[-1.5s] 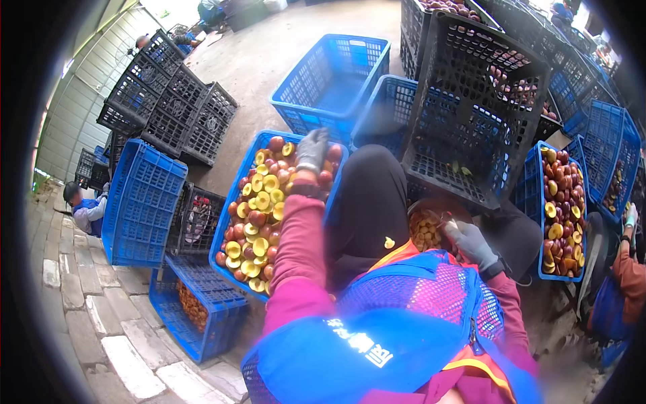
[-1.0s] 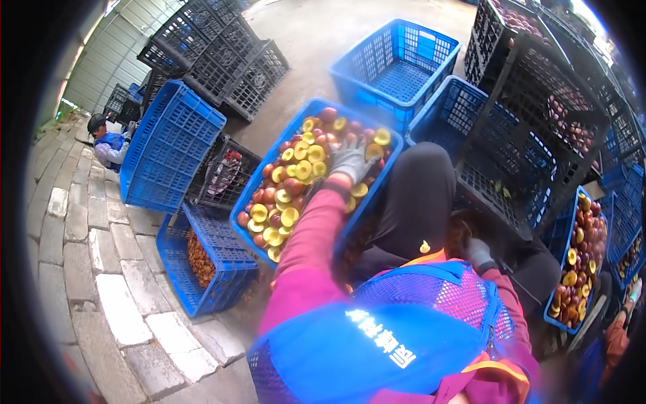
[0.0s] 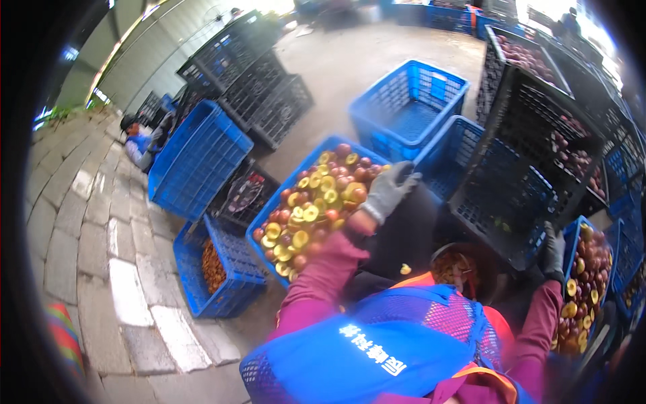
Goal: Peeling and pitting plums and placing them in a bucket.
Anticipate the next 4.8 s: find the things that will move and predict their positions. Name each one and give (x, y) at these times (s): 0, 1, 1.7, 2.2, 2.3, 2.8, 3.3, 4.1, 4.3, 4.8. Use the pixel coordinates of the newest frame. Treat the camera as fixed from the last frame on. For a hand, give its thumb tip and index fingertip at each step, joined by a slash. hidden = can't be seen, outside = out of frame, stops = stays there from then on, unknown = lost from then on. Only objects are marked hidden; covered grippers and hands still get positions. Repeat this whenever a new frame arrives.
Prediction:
empty black crate: (527, 167) (493, 86) (287, 65) (292, 115) (297, 111) (294, 128) stops
empty blue crate: (409, 109) (409, 109) (409, 109) (409, 109) (409, 109) (409, 109) (428, 102) (382, 101) (376, 95) (371, 93)
blue crate with fruit scraps: (449, 157) (449, 157) (449, 157) (449, 157) (449, 157) (449, 157) (481, 194) (480, 196) (483, 200) (483, 200)
left hand: (417, 183)/(408, 164) (395, 65)/(359, 28) (229, 126)/(222, 115) (276, 111)/(265, 106) (311, 121)/(305, 116) (395, 139)/(390, 133) (425, 145)/(417, 132) (394, 110)/(384, 114) (399, 104)/(386, 100) (424, 171)/(418, 175)
right hand: (549, 226)/(551, 226) (551, 165)/(547, 154) (425, 69)/(423, 63) (531, 190)/(522, 193) (528, 211)/(521, 214) (556, 198)/(551, 203) (546, 191)/(557, 188) (551, 200)/(553, 200) (557, 202)/(563, 200) (574, 229)/(575, 232)

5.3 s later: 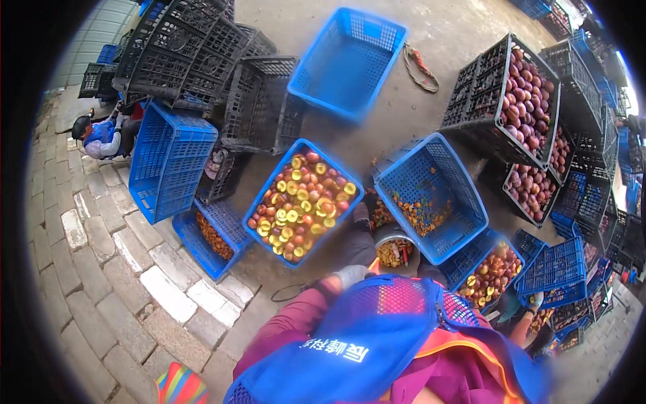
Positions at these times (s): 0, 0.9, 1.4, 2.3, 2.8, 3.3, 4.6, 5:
black crate of whole plums: (510, 99) (510, 99) (510, 99) (514, 102) (508, 102) (496, 95) (473, 55) (467, 49)
left hand: (374, 282)/(372, 283) (286, 227)/(287, 224) (369, 22)/(364, 30) outside/(438, 4) (527, 29)/(522, 27) (540, 65)/(535, 62) (533, 48)/(529, 44) (529, 48)/(522, 40)
right hand: (429, 284)/(432, 281) (507, 193)/(503, 192) (524, 136)/(516, 149) (528, 128)/(519, 134) (526, 135)/(518, 142) (532, 144)/(522, 148) (485, 73)/(476, 67) (474, 71)/(465, 66)

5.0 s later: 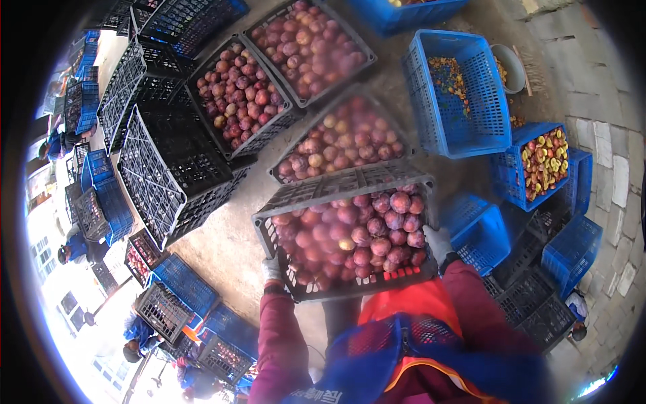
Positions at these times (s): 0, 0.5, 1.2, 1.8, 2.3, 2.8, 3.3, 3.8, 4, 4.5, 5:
black crate of whole plums: (346, 237) (346, 234) (344, 229) (346, 237) (344, 240) (333, 240) (335, 284) (341, 267) (339, 272) (350, 255) (370, 235)
left hand: (279, 243)/(284, 253) (279, 244)/(287, 253) (289, 255)/(283, 247) (280, 242)/(284, 251) (283, 244)/(283, 251) (273, 256)/(271, 258) (273, 288)/(274, 291) (288, 290)/(284, 281) (292, 303)/(286, 296) (318, 299)/(312, 293) (335, 270)/(331, 266)
right hand: (424, 226)/(426, 233) (426, 223)/(427, 228) (425, 228)/(430, 230) (422, 254)/(424, 254) (422, 246)/(423, 246) (414, 261)/(414, 259) (402, 300)/(401, 300) (405, 277)/(408, 277) (404, 273)/(406, 272) (404, 244)/(409, 241) (414, 219)/(418, 219)

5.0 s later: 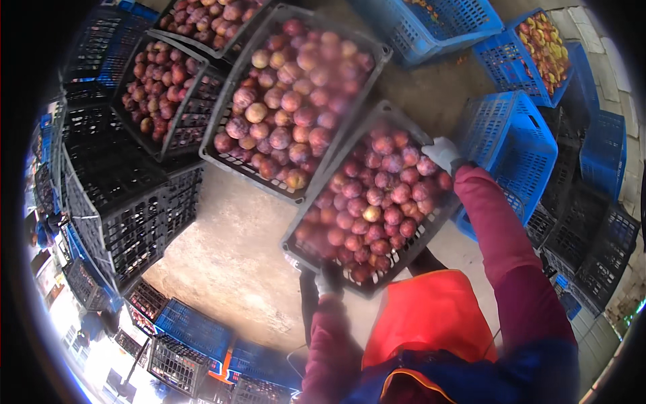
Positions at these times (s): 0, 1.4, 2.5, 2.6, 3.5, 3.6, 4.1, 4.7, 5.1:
black crate of whole plums: (371, 200) (362, 179) stops
left hand: (339, 264)/(332, 260) (286, 392)/(285, 389) outside/(363, 400) (383, 398)/(374, 390) outside outside (493, 145)/(487, 159) (310, 174)/(296, 164) (245, 182)/(248, 191)
right hand: (423, 148)/(429, 148) (494, 360)/(486, 356) (531, 343)/(522, 343) (536, 339)/(527, 340) (622, 203)/(616, 209) (626, 163)/(621, 169) outside outside (311, 26)/(318, 26)

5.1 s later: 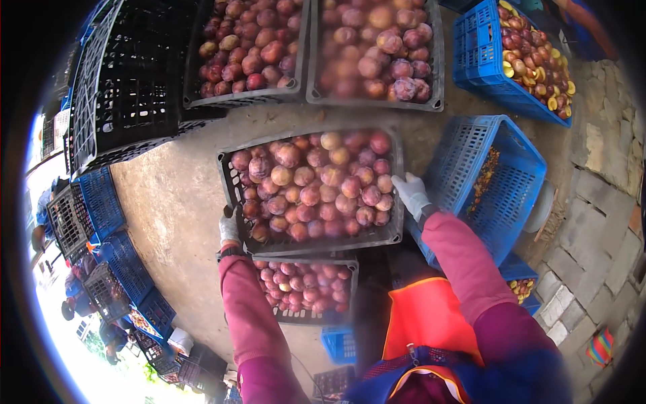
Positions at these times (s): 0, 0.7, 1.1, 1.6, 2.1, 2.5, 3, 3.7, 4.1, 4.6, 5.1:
black crate of whole plums: (311, 190) (318, 183) (310, 189) (312, 192) (315, 191) (330, 200) (435, 222) (493, 197) (486, 196) (491, 186) (494, 192)
left hand: (235, 207)/(231, 208) (243, 185)/(246, 193) (236, 182)/(233, 193) (232, 180)/(231, 189) (243, 186)/(244, 198) (244, 206)/(247, 208) (344, 270)/(340, 256) (518, 210)/(509, 206) (524, 213)/(516, 207) (535, 241)/(525, 228) (525, 289)/(514, 282)
right hand: (390, 177)/(396, 172) (399, 183)/(399, 182) (393, 187)/(391, 191) (384, 203)/(384, 201) (406, 198)/(405, 200) (433, 216)/(430, 218) (543, 261)/(538, 258) (557, 238)/(554, 236) (490, 334)/(486, 333) (480, 352)/(471, 350) (476, 370)/(470, 367)

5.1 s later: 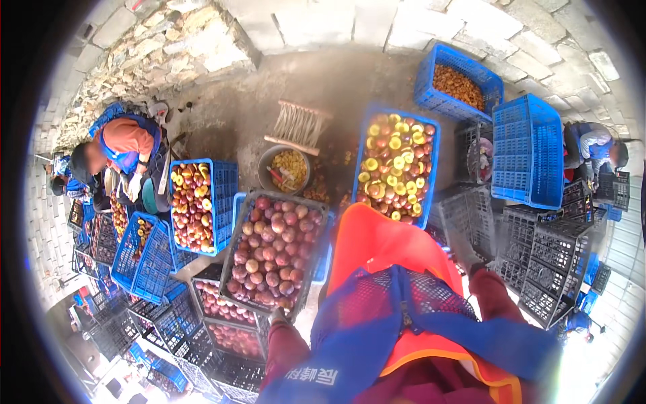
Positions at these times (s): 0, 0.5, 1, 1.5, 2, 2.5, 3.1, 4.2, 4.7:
left hand: (280, 302)/(282, 302) (290, 305)/(287, 303) (292, 305)/(287, 302) (280, 284)/(278, 283) (262, 207)/(265, 210) (250, 187)/(259, 188) (259, 159)/(256, 159) (300, 176)/(307, 178) (249, 140)/(257, 139)
right hand: (451, 240)/(448, 243) (460, 267)/(456, 275) (455, 264)/(451, 270) (452, 231)/(450, 238) (422, 85)/(420, 96) (425, 63)/(430, 77) (268, 35)/(280, 37) (222, 130)/(231, 124) (191, 125)/(197, 120)

